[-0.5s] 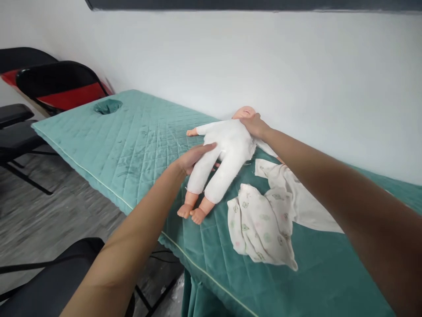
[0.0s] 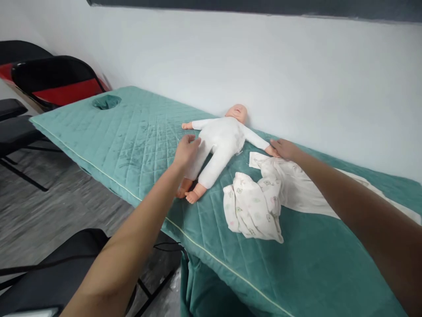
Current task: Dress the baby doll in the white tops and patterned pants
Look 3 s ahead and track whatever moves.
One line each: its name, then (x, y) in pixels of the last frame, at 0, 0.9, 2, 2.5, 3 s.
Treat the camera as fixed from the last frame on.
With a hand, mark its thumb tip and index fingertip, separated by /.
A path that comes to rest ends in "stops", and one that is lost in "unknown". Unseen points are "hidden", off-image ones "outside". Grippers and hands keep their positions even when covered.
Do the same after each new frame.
bundle of cream printed baby clothes: (270, 195) (405, 255) outside (332, 241) (101, 230)
left hand: (200, 139)/(198, 138) (368, 242)/outside outside (312, 238)/(297, 218) (77, 254)/(59, 266)
right hand: (271, 140)/(274, 148) (400, 211)/(367, 196) unknown

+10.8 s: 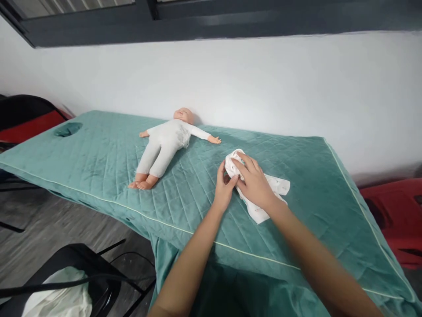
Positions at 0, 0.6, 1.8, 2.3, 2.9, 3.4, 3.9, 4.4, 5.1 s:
white long-sleeved baby top with teal prints: (257, 195) (257, 193) (233, 207) (234, 193) (235, 193) (234, 193) (235, 200) (282, 185) (260, 202)
teal-patterned baby pants: (236, 164) (237, 179) (250, 183) (336, 192) (329, 194) (334, 196) (353, 217) stops
left hand: (237, 175)/(227, 161) (235, 175)/(232, 166) (228, 176)/(228, 171) (219, 170)/(226, 169) (219, 171)/(223, 168) (221, 171)/(225, 167) (241, 179)/(243, 168) (224, 148)/(235, 142) (216, 166)/(211, 160)
right hand: (239, 176)/(230, 161) (232, 199)/(235, 187) (247, 189)/(248, 173) (332, 197)/(337, 186) (333, 200)/(335, 189) (335, 205)/(353, 188) (248, 175)/(238, 160) (313, 151)/(288, 143) (315, 170)/(305, 165)

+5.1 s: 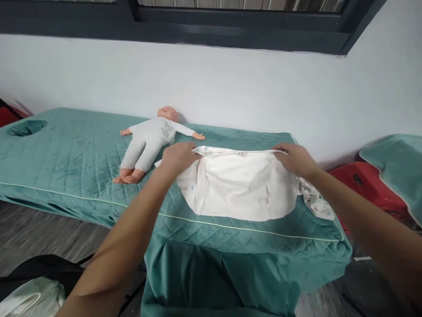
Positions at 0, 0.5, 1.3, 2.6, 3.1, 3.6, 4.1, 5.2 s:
white long-sleeved baby top with teal prints: (239, 183) (233, 186) (231, 171) (235, 163) (233, 166) (233, 165) (233, 165) (229, 161)
left hand: (200, 155)/(196, 151) (225, 167)/(222, 160) (226, 155)/(220, 142) (230, 153)/(223, 147) (231, 151)/(227, 145) (228, 147)/(226, 140) (228, 150)/(221, 145) (206, 166)/(202, 159)
right hand: (277, 153)/(271, 151) (235, 171)/(241, 163) (237, 158)/(241, 150) (235, 155)/(239, 147) (234, 149)/(241, 142) (233, 149)/(240, 143) (232, 151)/(240, 145) (229, 190)/(231, 176)

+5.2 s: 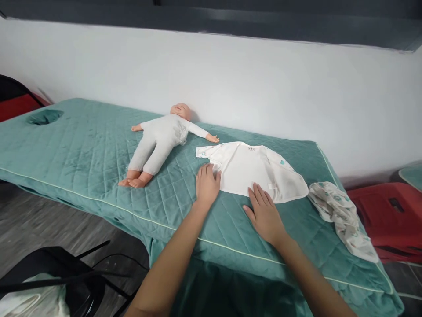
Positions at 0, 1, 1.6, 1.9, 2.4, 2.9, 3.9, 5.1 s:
left hand: (220, 174)/(216, 165) (203, 167)/(204, 161) (204, 167)/(205, 162) (204, 167)/(206, 163) (204, 167)/(207, 164) (215, 170)/(218, 165) (294, 200)/(299, 196) (285, 203)/(287, 202)
right hand: (245, 206)/(247, 188) (286, 171)/(290, 165) (278, 170)/(273, 170) (287, 177)/(291, 169) (312, 171)/(318, 167) (290, 168)/(288, 161) (286, 158)/(287, 161) (282, 161)/(274, 151)

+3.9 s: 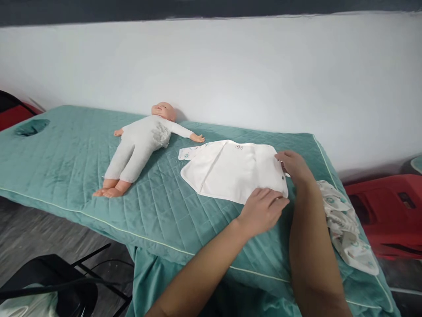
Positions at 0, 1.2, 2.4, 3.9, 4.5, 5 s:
left hand: (279, 207)/(286, 201) (271, 209)/(274, 208) (225, 154)/(221, 145) (224, 155)/(224, 152) (230, 158)/(231, 155) (230, 158)/(232, 153)
right hand: (275, 156)/(276, 160) (269, 160)/(262, 149) (245, 159)/(260, 149) (248, 160)/(256, 151) (238, 162)/(240, 153) (237, 161)/(245, 155)

